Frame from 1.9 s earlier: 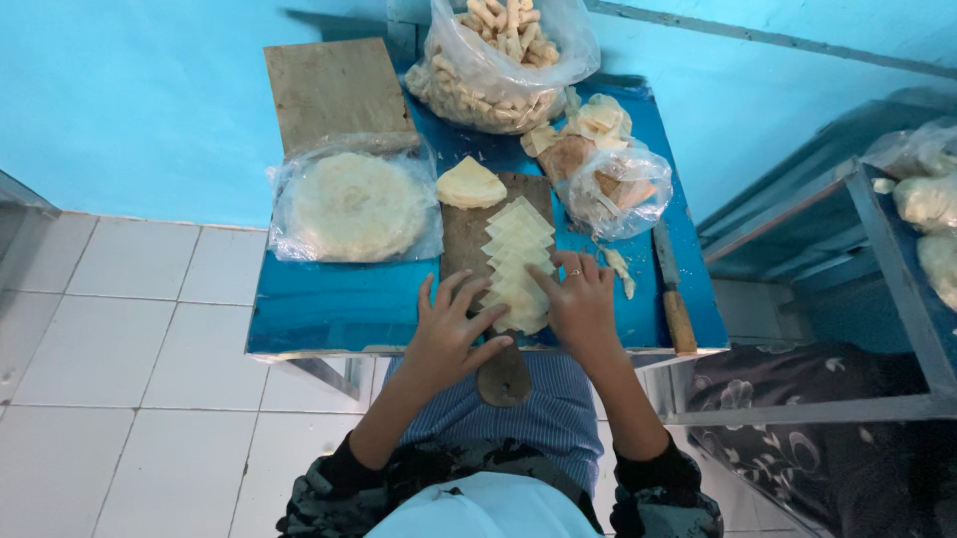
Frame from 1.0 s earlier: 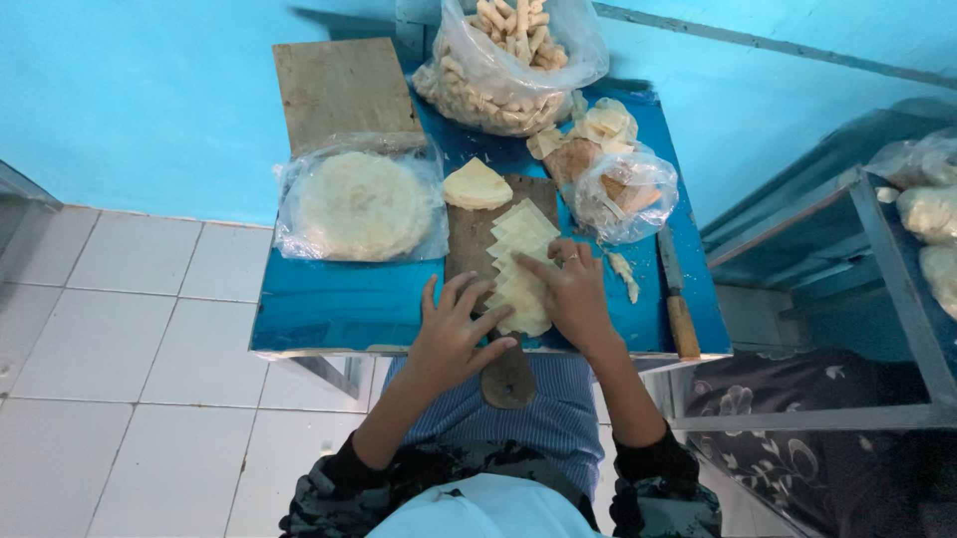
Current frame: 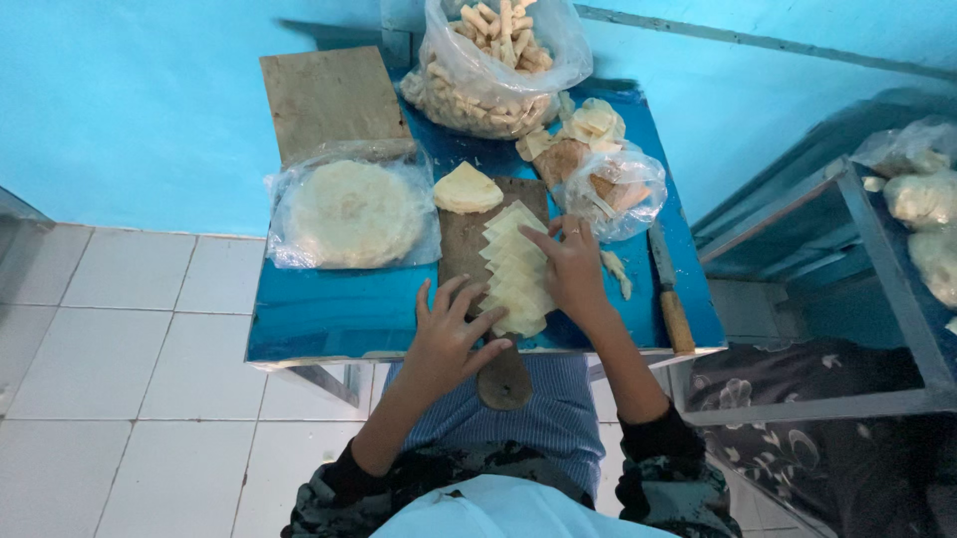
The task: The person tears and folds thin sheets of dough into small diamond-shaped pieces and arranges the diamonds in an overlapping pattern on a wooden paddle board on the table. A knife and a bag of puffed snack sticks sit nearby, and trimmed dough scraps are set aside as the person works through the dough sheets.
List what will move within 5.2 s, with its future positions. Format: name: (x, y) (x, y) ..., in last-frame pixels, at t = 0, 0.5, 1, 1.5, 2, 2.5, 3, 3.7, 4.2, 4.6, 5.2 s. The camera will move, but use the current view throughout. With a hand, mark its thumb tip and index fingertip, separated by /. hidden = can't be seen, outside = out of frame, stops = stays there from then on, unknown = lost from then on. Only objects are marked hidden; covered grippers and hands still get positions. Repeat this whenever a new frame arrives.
right hand: (555, 258)/(523, 224) (547, 255)/(519, 226) (547, 253)/(520, 222) (568, 236)/(542, 207) (630, 283)/(600, 253) (622, 265)/(596, 246) (553, 228)/(527, 207) (558, 229)/(537, 209) (612, 202)/(625, 191) (628, 188)/(646, 182) (620, 194)/(655, 182)

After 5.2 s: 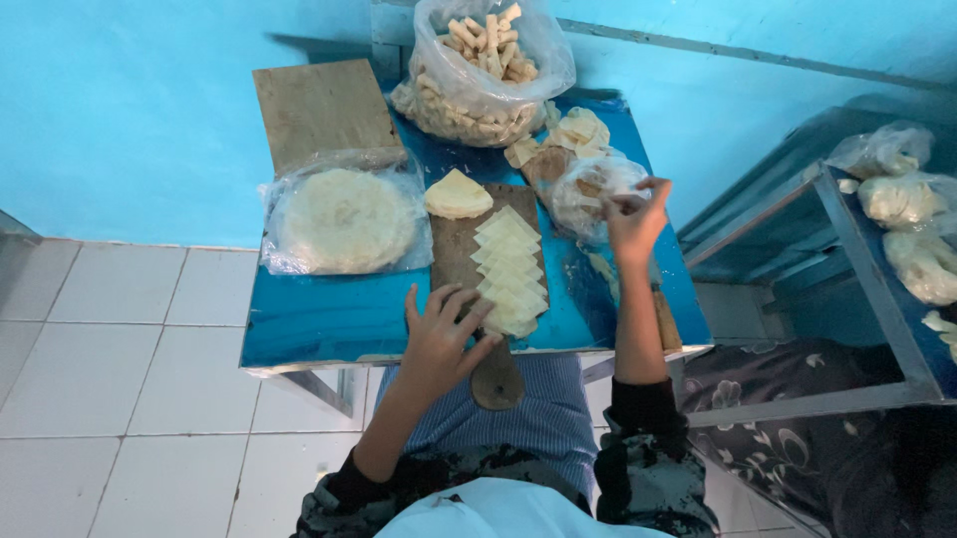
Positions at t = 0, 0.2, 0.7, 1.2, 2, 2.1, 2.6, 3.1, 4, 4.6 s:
white plastic spoon: (607, 200) (612, 205) (626, 220) (629, 219) (527, 316) (524, 317) (527, 321) (621, 205) hidden hidden
left hand: (496, 339)/(488, 305) (490, 331)/(471, 298) (487, 323)/(475, 313) (482, 315)/(477, 298) (483, 319)/(481, 297) (484, 320)/(484, 298) (487, 321)/(488, 301) (498, 327)/(504, 308) stops
right hand: (608, 200)/(641, 187) (632, 204)/(670, 195) (655, 225)/(695, 219) (656, 216)/(693, 208) (562, 329)/(585, 330) (562, 333)/(583, 339) (557, 350)/(574, 360) (652, 207)/(680, 180) (523, 333)/(561, 298) (520, 347)/(528, 317)

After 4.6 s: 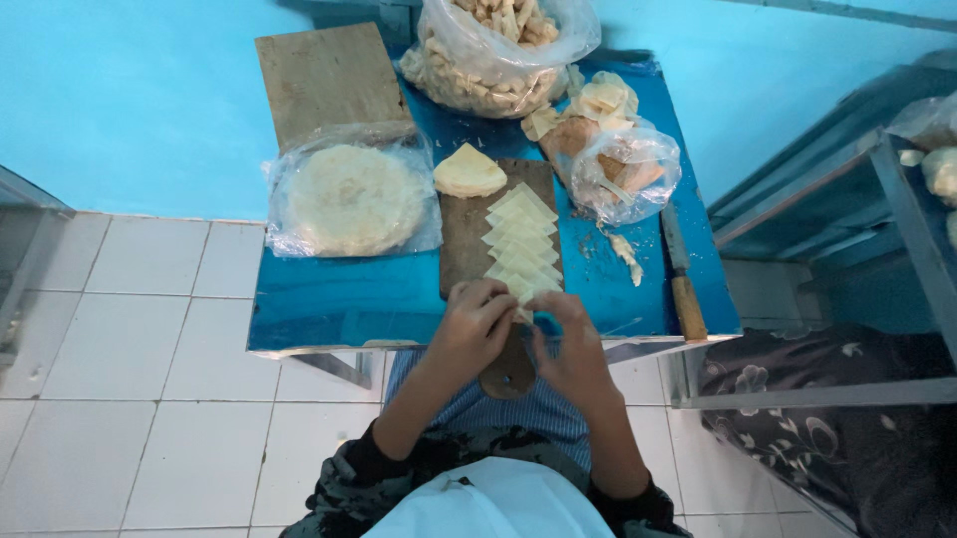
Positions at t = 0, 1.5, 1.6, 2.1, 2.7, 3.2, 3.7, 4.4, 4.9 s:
thin wedge-shaped dough wrapper: (523, 306) (517, 298) (518, 298) (519, 294) (517, 291) (516, 280) (524, 268) hidden hidden
left hand: (509, 315)/(512, 303) (510, 305)/(509, 298) (508, 302)/(510, 291) (505, 295)/(506, 292) (507, 297)/(507, 289) (504, 287)/(505, 278) (523, 284)/(511, 242) (491, 258)/(476, 223) (489, 264)/(477, 232)
right hand: (534, 329)/(543, 300) (530, 303)/(528, 263) (530, 302)/(527, 259) (528, 301)/(527, 277) (526, 299)/(526, 269) (527, 296)/(526, 266) (534, 274)/(563, 226) (604, 89)/outside (617, 185)/(627, 164)

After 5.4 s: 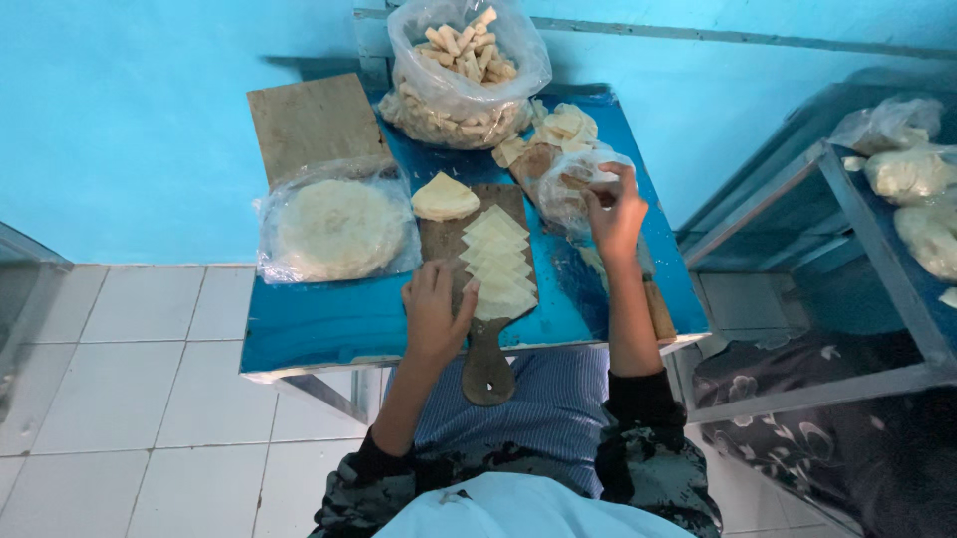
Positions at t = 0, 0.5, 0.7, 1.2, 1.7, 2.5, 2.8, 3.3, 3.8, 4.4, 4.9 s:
white plastic spoon: (586, 187) (591, 203) (593, 204) (609, 200) (537, 293) (558, 285) (607, 197) (597, 193) (627, 211) (537, 299) (630, 217)
left hand: (475, 286)/(462, 263) (483, 310)/(465, 290) (478, 304)/(467, 292) (475, 303)/(470, 285) (483, 308)/(477, 287) (479, 307)/(476, 291) (481, 310)/(476, 294) (482, 311)/(479, 293) (482, 310)/(478, 292) (483, 308)/(478, 290) (493, 310)/(490, 293)
right hand: (586, 193)/(605, 173) (606, 198)/(626, 177) (618, 201)/(644, 185) (645, 205)/(675, 192) (579, 292)/(600, 272) (596, 303)/(605, 302) (629, 209)/(651, 185) (604, 203)/(622, 176) (659, 219)/(697, 202) (581, 315)/(590, 314) (658, 243)/(687, 227)

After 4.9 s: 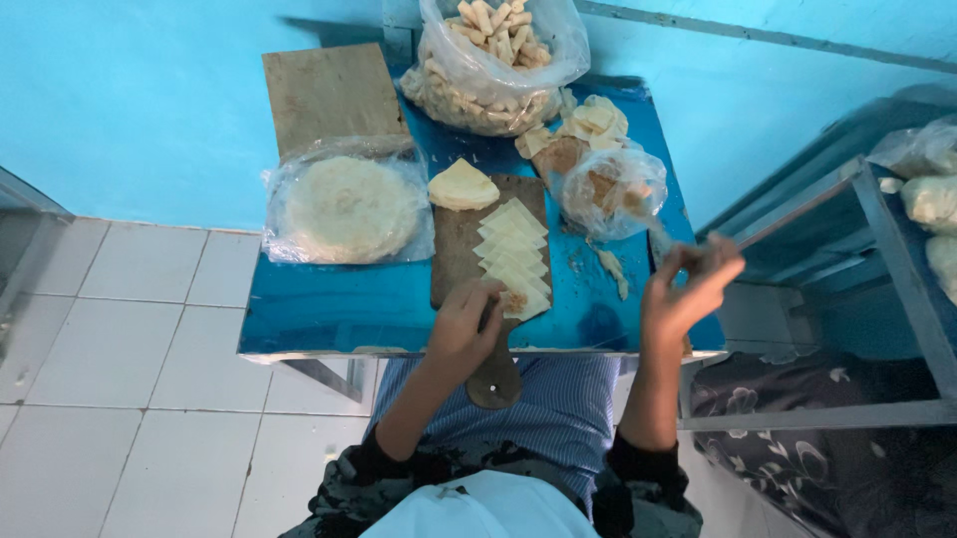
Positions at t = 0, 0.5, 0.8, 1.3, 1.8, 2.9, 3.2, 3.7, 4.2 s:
left hand: (500, 305)/(499, 288) (500, 309)/(505, 292) (505, 312)/(510, 296) (507, 314)/(509, 298) (507, 315)/(507, 301) (510, 324)/(508, 308) (507, 321)/(508, 309) (502, 302)/(503, 298) (503, 305)/(506, 297)
right hand: (676, 251)/(710, 238) (547, 302)/(584, 269) (547, 307)/(572, 277) (551, 306)/(574, 274) (530, 314)/(575, 277) (533, 325)/(546, 277) (526, 320)/(545, 283) (524, 301)/(531, 257) (527, 300)/(523, 258)

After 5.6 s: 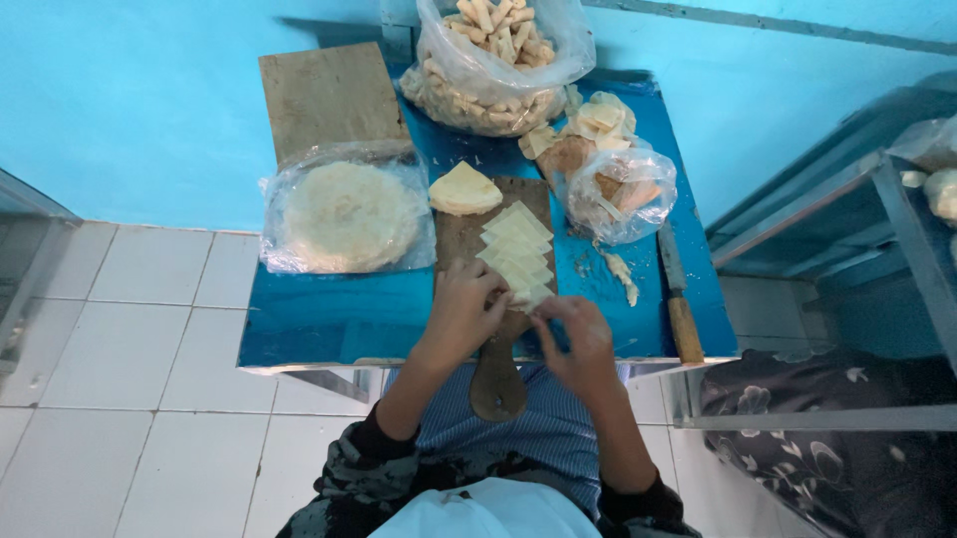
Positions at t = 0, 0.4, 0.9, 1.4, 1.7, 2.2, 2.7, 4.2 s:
thin wedge-shaped dough wrapper: (520, 303) (516, 301) (516, 294) (516, 290) (515, 287) (507, 274) (526, 270) hidden
left hand: (508, 299)/(504, 294) (506, 299)/(505, 291) (505, 303)/(505, 298) (505, 298)/(504, 289) (504, 297)/(504, 287) (499, 277)/(499, 253) (524, 283)/(498, 234) (501, 276)/(482, 242)
right hand: (535, 319)/(545, 308) (523, 302)/(528, 287) (526, 298)/(528, 279) (523, 294)/(528, 277) (525, 291)/(525, 279) (522, 283)/(520, 266) (541, 286)/(557, 249) (617, 182)/(627, 154)

